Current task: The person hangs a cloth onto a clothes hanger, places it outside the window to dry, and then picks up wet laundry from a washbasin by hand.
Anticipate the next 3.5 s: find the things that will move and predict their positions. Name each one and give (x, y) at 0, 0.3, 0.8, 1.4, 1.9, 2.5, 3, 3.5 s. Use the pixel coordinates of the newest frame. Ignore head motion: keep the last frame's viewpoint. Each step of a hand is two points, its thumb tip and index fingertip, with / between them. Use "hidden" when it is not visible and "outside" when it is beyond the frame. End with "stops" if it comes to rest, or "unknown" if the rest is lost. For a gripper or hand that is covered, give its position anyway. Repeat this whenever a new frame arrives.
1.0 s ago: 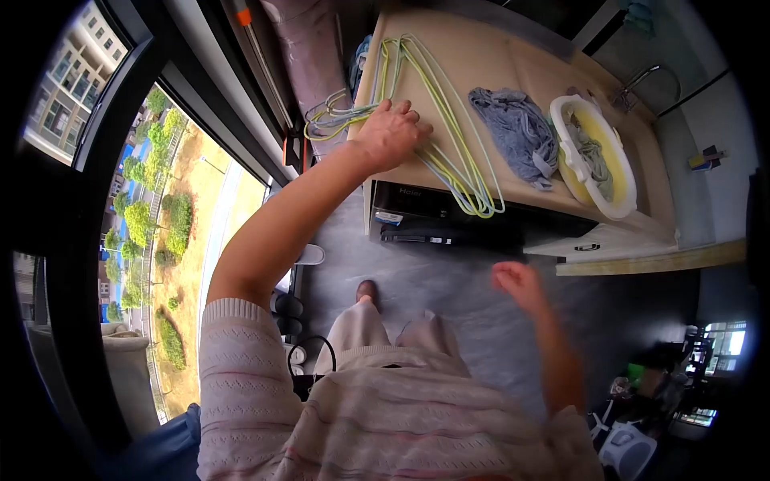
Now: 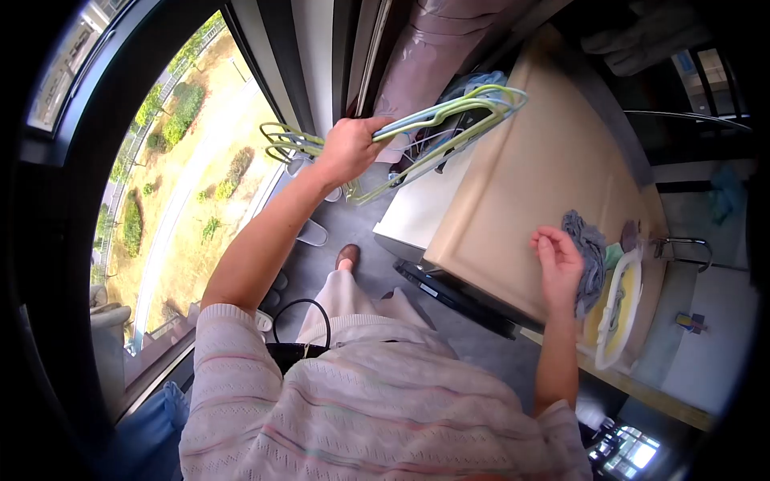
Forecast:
bunch of green and pale blue clothes hangers: (399, 135) (394, 183) (399, 173) (407, 156) hidden hidden hidden hidden
light green wet garment: (616, 308) (616, 308) (616, 308) (616, 308) (616, 308) (606, 296) (647, 317) (670, 330)
left hand: (393, 135)/(398, 124) (391, 181)/(392, 173) (401, 172)/(404, 168) (405, 169)/(402, 148) (369, 163)/(369, 148) (514, 220)/(524, 204) (639, 317)/(662, 298) (651, 359)/(661, 330)
right hand: (543, 239)/(541, 230) (533, 267)/(533, 258) (526, 268)/(526, 260) (526, 268)/(527, 260) (636, 317)/(642, 306) (616, 306)/(620, 301) (658, 317)/(667, 302) (695, 324)/(701, 316)

